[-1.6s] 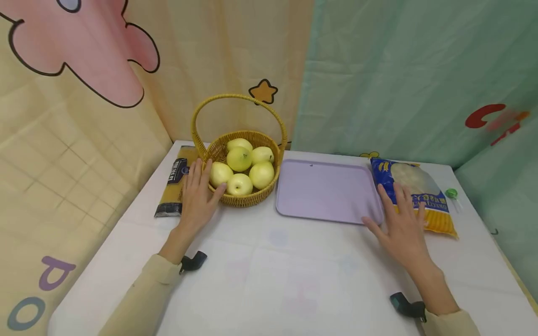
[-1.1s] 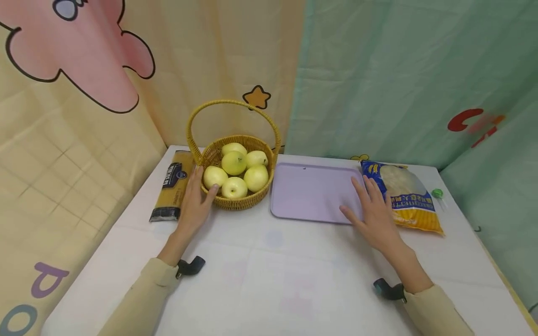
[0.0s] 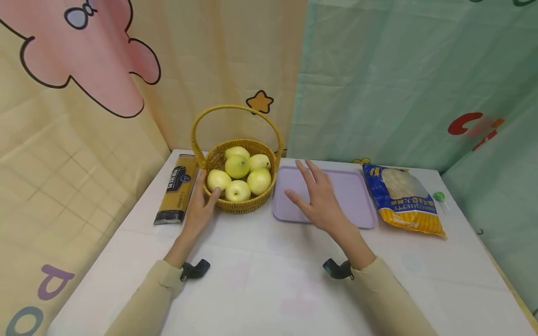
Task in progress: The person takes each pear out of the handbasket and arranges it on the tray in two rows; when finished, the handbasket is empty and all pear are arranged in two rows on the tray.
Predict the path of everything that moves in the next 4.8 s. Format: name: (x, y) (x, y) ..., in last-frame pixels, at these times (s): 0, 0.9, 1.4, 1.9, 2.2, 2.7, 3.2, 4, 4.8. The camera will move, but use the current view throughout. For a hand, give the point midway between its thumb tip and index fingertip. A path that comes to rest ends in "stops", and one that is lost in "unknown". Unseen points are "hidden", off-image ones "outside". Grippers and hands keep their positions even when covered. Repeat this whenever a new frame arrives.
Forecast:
right hand: (291, 177) (252, 171) (241, 161) (237, 151) (235, 149) (236, 152) (234, 159) stops

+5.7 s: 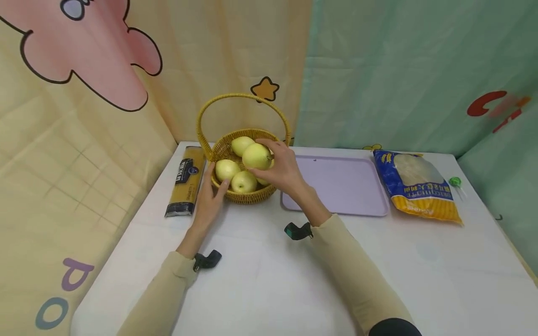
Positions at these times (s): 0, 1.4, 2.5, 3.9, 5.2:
yellow-green pear: (256, 157) (306, 161) (300, 163) stops
right hand: (250, 156) (306, 158) (298, 160) (302, 158) (300, 134)

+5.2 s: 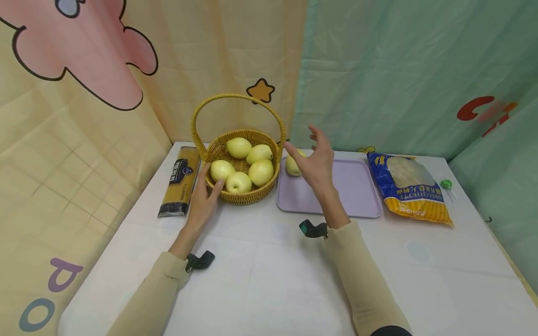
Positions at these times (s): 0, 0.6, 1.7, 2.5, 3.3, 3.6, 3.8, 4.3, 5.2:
yellow-green pear: (239, 183) (239, 183) (239, 183) (237, 182) (236, 182) (235, 181) (235, 180) (235, 171) (279, 163)
right hand: (295, 134) (252, 153) (233, 179) (231, 176) (224, 181) (225, 181) (225, 181) (227, 169) (273, 157)

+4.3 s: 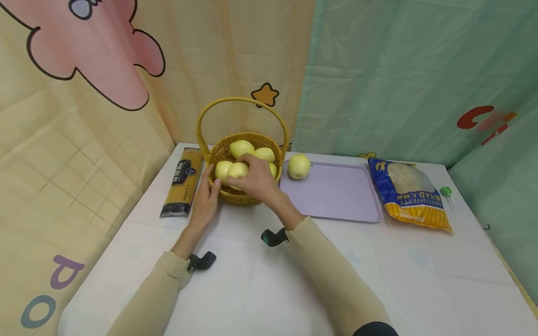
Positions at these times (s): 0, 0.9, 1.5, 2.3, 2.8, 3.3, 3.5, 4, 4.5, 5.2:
yellow-green pear: (239, 173) (283, 166) (321, 156) (334, 167) (331, 169) (329, 169) (330, 169) (328, 170) stops
right hand: (231, 170) (277, 160) (318, 149) (333, 159) (330, 162) stops

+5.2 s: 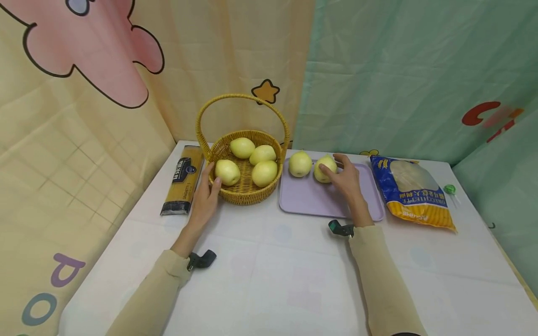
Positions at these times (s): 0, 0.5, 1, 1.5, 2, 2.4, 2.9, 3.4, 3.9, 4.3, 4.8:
right hand: (327, 159) (327, 156) (324, 144) (302, 141) (275, 152) (253, 152) (237, 149) (229, 153) (227, 158) (227, 160) (224, 162)

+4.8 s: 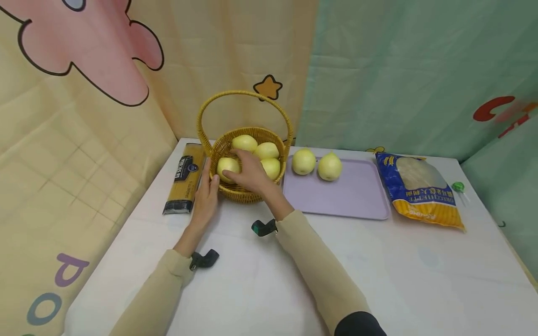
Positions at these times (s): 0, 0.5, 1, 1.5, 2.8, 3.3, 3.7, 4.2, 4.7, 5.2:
yellow-green pear: (229, 169) (226, 168) (226, 163) (236, 159) (319, 154) (354, 150) (363, 159) (363, 167) stops
right hand: (225, 160) (220, 164) (220, 159) (230, 156) (316, 151) (353, 144) (362, 153) (363, 162) stops

